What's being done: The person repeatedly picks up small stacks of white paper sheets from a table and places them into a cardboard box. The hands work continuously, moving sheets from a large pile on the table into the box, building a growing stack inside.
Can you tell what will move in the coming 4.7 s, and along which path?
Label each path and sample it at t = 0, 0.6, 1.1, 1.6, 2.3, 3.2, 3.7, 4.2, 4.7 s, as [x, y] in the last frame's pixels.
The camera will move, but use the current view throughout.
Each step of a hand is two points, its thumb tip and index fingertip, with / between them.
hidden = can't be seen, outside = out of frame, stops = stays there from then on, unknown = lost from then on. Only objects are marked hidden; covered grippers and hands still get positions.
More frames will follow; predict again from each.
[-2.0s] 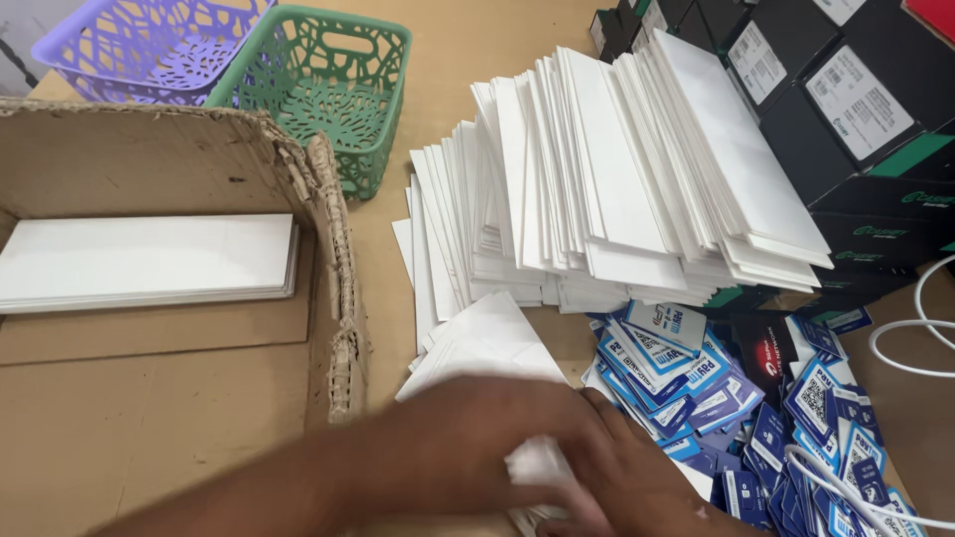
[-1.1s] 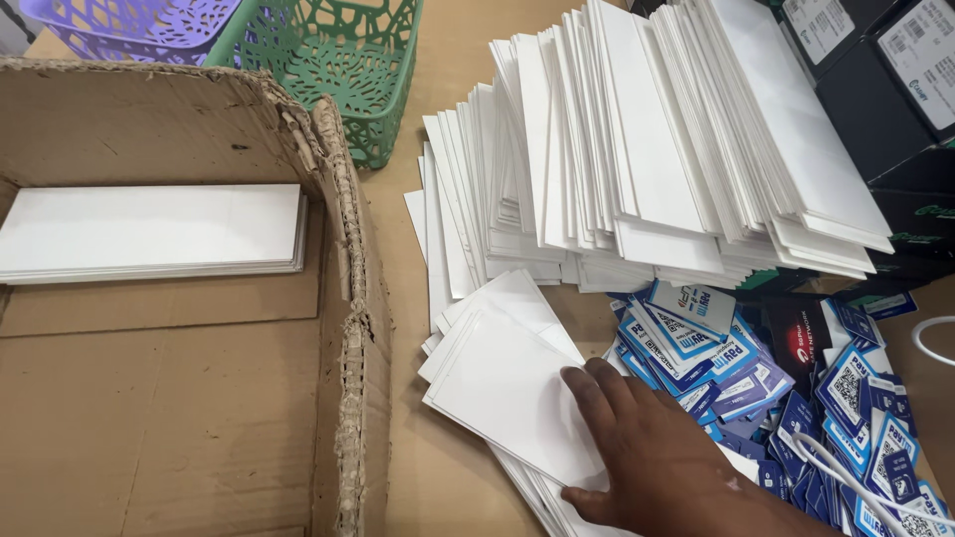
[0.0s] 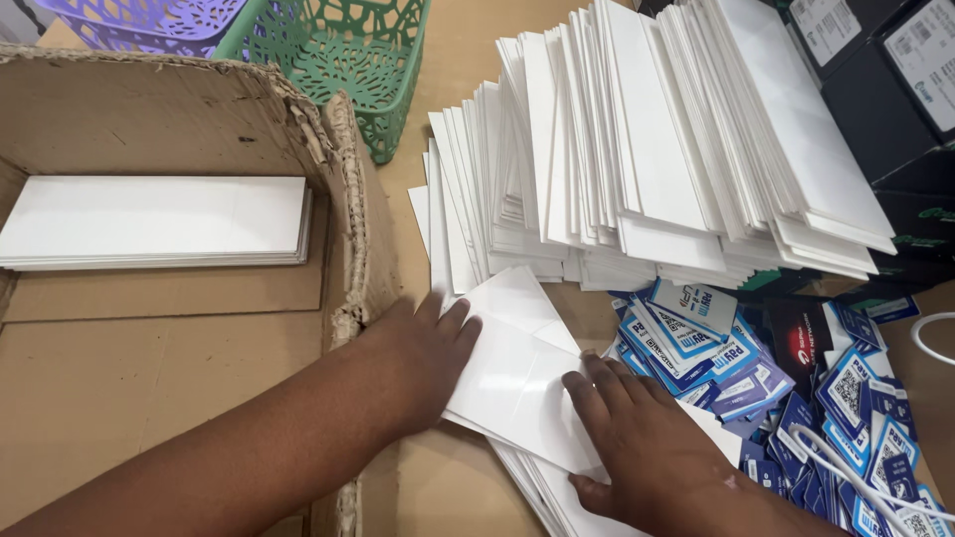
small stack of white sheets: [564, 415] [561, 425] [554, 447] [565, 461] [835, 258] [524, 268] [340, 65] [36, 112] [131, 217]
small stack of white sheets: hidden hidden hidden hidden [592, 476] [592, 476] [547, 441] [536, 433] [531, 425]
left hand: [457, 391]/[489, 306] [431, 444]/[451, 359] [468, 377]/[458, 346] [555, 302]/[537, 254] [583, 329]/[576, 206] [608, 399]/[436, 146] [455, 289]/outside [152, 212]/[182, 41] [207, 249]/[296, 184]
right hand: [580, 486]/[578, 376] [569, 497]/[564, 373] outside/[518, 393] [574, 533]/[533, 393] [752, 341]/[784, 307] [531, 349]/[528, 299] [541, 507]/[535, 380] [531, 495]/[520, 367] [524, 489]/[522, 370]

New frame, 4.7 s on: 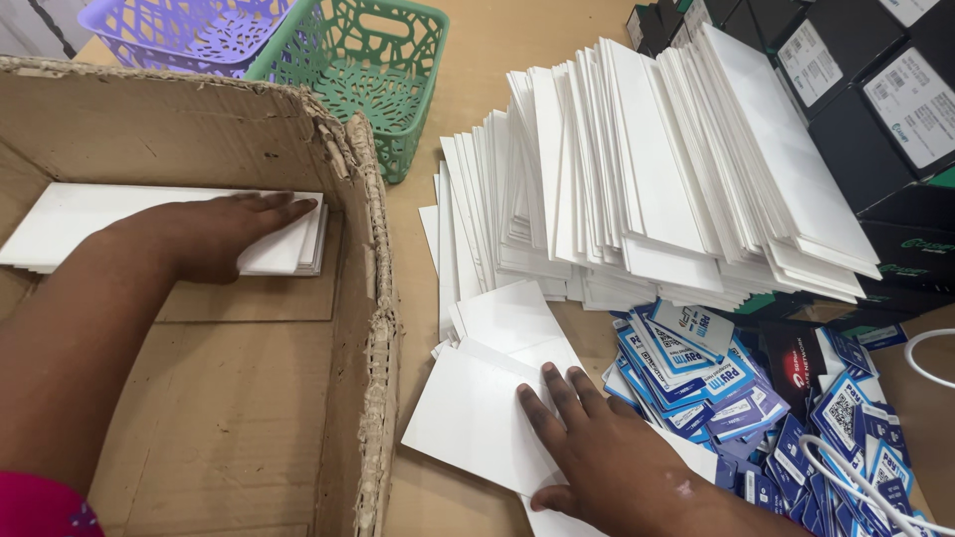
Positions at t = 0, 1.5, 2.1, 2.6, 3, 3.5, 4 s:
small stack of white sheets: [164, 227] [184, 226] stops
small stack of white sheets: [545, 436] [562, 424] [572, 450] [589, 423] [579, 436] [594, 412] [745, 326]
left hand: [228, 260]/[317, 201] [424, 449]/[506, 357] [403, 458]/[483, 363] [414, 474]/[489, 356] [411, 450]/[491, 338] [533, 268]/[508, 205] [545, 282]/[532, 211]
right hand: [530, 506]/[529, 387] [540, 484]/[562, 362] [585, 522]/[557, 403] [553, 492]/[555, 373] [546, 506]/[544, 392] [595, 469]/[592, 410] [752, 370]/[773, 338]

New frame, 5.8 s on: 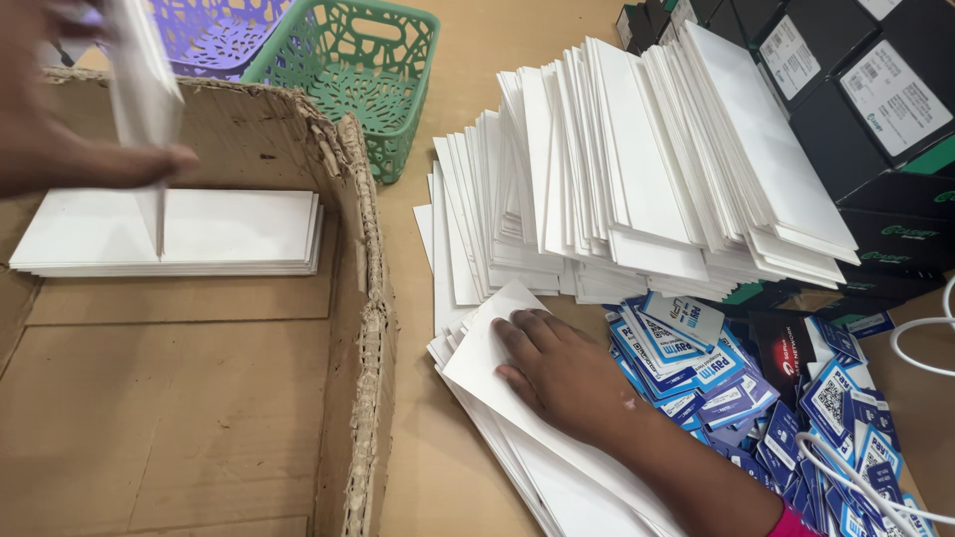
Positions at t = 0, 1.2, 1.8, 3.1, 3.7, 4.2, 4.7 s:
small stack of white sheets: [560, 410] [559, 407] [568, 427] [728, 350] [618, 296] [570, 232] [116, 100]
right hand: [502, 371]/[503, 325] [529, 460]/[566, 338] [525, 522]/[532, 381] [595, 449]/[699, 268] [517, 405]/[513, 375] [494, 430]/[488, 342] [482, 415]/[481, 316]

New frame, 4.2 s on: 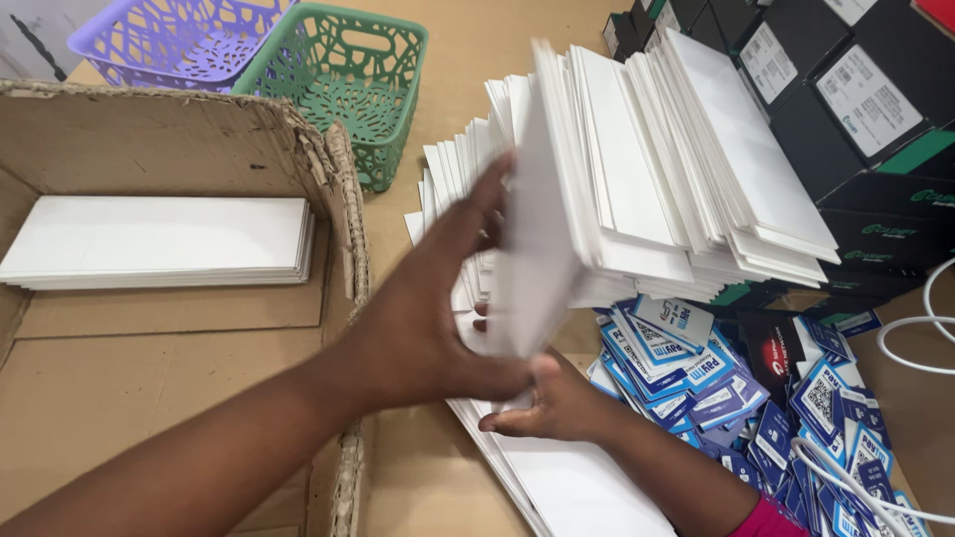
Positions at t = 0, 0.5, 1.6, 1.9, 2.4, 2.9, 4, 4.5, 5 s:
small stack of white sheets: [545, 216] [109, 100] [173, 226] stops
white sheet stack with QR code: [575, 477] [575, 477] [528, 406] [524, 412] [522, 419] [538, 437] [580, 296] [516, 219] [139, 104]
small stack of white sheets: hidden hidden hidden hidden hidden hidden hidden [584, 475] [555, 423]
left hand: [555, 373]/[513, 139] [170, 198]/[144, 15] [254, 168]/[242, 109] [487, 277]/[497, 216] [440, 406]/[454, 318] [511, 324]/[503, 232] [549, 418]/[560, 229] [522, 367]/[490, 170] [169, 204]/[160, 41]
right hand: [486, 427]/[479, 341] [473, 413]/[471, 315] [498, 462]/[545, 339] [500, 479]/[532, 362] [522, 514]/[514, 389] [564, 506]/[529, 377] [515, 420]/[508, 367] [487, 432]/[487, 343] [486, 417]/[482, 324]

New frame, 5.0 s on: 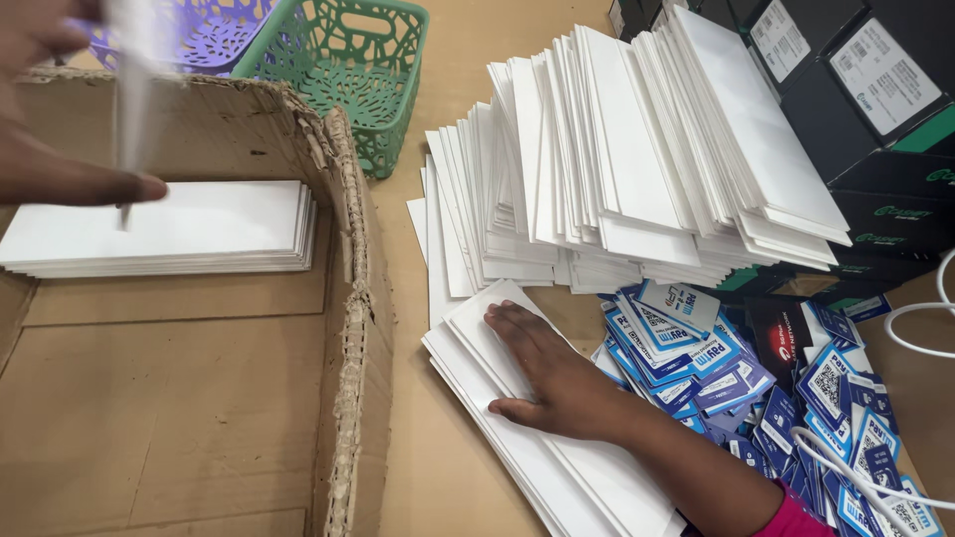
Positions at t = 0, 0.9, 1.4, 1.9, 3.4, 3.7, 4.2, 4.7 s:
white sheet stack with QR code: [134, 90] [156, 218] [156, 218] [156, 218] [156, 218] hidden hidden hidden
small stack of white sheets: [564, 418] [557, 408] [555, 408] [543, 316] [103, 107] [152, 202] [154, 212] [155, 212]
left hand: [171, 194]/[158, 25] [184, 229]/[186, 152] [503, 288]/[515, 225] [544, 324]/[467, 157] [193, 156]/outside [156, 254]/[214, 143] [174, 259]/[228, 182] [355, 170]/[355, 120]
right hand: [493, 411]/[489, 316] [499, 415]/[529, 302] [524, 446]/[564, 320] [565, 431]/[605, 286] [485, 427]/[484, 336] [483, 426]/[480, 335] [483, 430]/[478, 334] [491, 482]/[532, 366]

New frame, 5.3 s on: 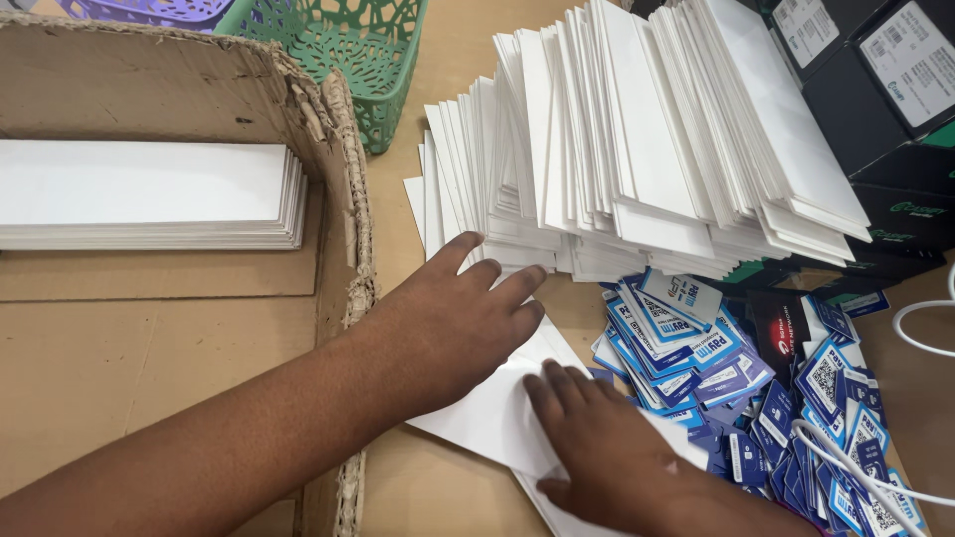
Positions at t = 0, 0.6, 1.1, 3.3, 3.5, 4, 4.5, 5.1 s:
small stack of white sheets: [545, 425] [543, 395] [565, 302] [132, 70] [138, 160] [134, 179] [156, 181] [156, 181]
small stack of white sheets: hidden hidden [533, 415] [548, 389] [548, 387] [546, 389] [545, 390] [567, 377]
left hand: [493, 347]/[532, 303] [538, 330]/[557, 246] [568, 305]/[526, 130] [121, 160]/outside [134, 224]/[164, 95] [143, 236]/[181, 136] [253, 126]/[237, 73] [540, 342]/[562, 252]
right hand: [545, 491]/[536, 374] [554, 451]/[532, 348] [586, 414]/[620, 292] [507, 411]/[516, 312] [506, 410]/[515, 312] [506, 412]/[513, 315] [519, 466]/[539, 333] [552, 435]/[559, 329]

